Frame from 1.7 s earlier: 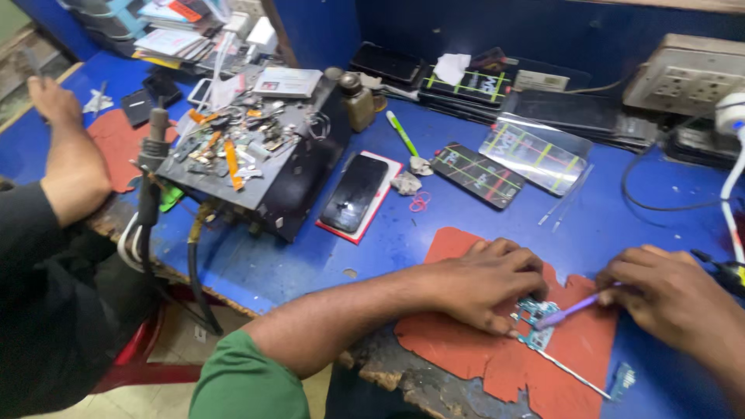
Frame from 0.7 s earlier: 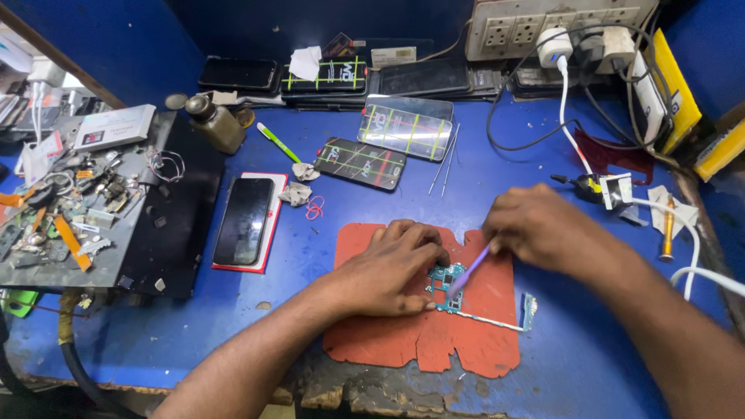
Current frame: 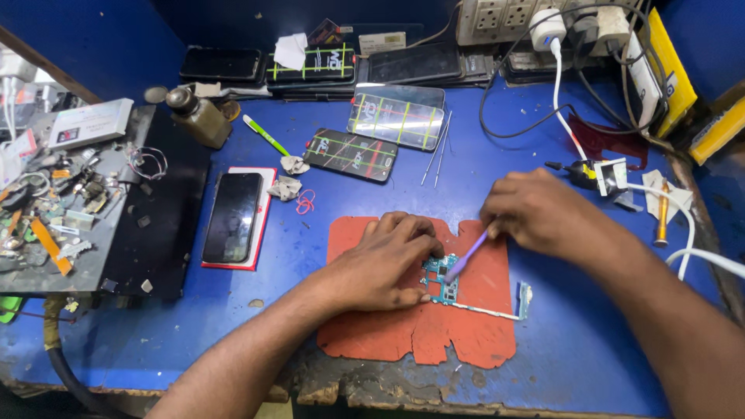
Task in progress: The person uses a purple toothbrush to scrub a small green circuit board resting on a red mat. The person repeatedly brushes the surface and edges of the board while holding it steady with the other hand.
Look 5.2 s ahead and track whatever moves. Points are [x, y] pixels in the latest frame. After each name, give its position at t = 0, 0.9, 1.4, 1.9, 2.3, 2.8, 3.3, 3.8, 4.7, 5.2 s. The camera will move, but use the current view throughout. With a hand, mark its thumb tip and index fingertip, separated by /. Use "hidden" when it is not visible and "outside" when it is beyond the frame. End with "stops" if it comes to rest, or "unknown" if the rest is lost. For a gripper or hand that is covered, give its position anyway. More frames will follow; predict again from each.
purple toothbrush: [469, 254] [449, 286] [469, 247] [449, 264] [454, 261] [460, 255] [470, 239] [469, 244] [463, 257] [457, 256]
right hand: [482, 240]/[477, 232] [481, 248]/[468, 241] [483, 235]/[473, 228] [491, 242]/[480, 230] [488, 265]/[486, 251] [502, 259]/[504, 245] [488, 241]/[494, 233] [485, 248]/[489, 237] [488, 268]/[490, 254] [486, 262]/[490, 246]

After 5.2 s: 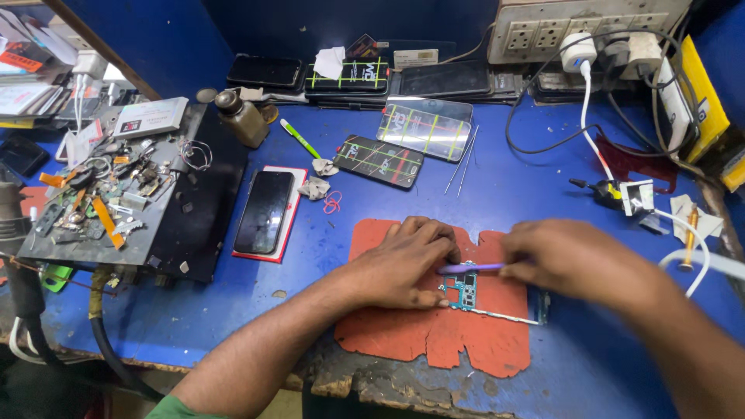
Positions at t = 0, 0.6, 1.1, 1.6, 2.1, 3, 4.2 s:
purple toothbrush: [477, 268] [486, 266] [461, 273] [564, 194] [632, 60] [633, 129] [473, 265]
right hand: [507, 275]/[511, 259] [503, 277]/[510, 263] [491, 283]/[500, 266] [592, 208]/[604, 195] [639, 84]/[639, 87] [646, 167]/[654, 160] [513, 275]/[499, 263]

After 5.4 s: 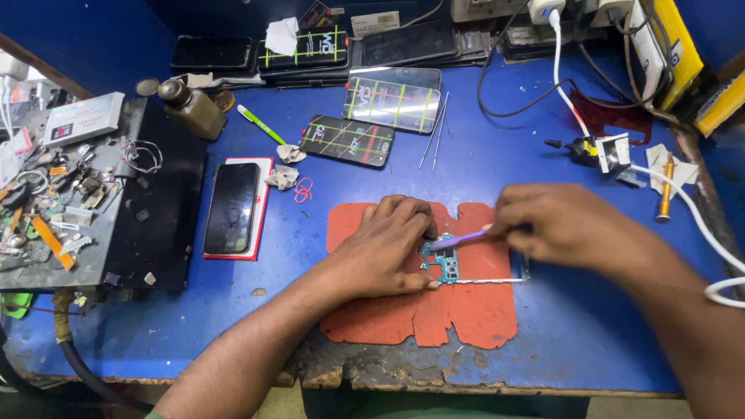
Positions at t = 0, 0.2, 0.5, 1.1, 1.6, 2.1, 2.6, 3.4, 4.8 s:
purple toothbrush: [464, 239] [448, 241] [456, 240] [462, 237] [445, 244] [460, 238] [445, 246] [464, 237] [465, 236]

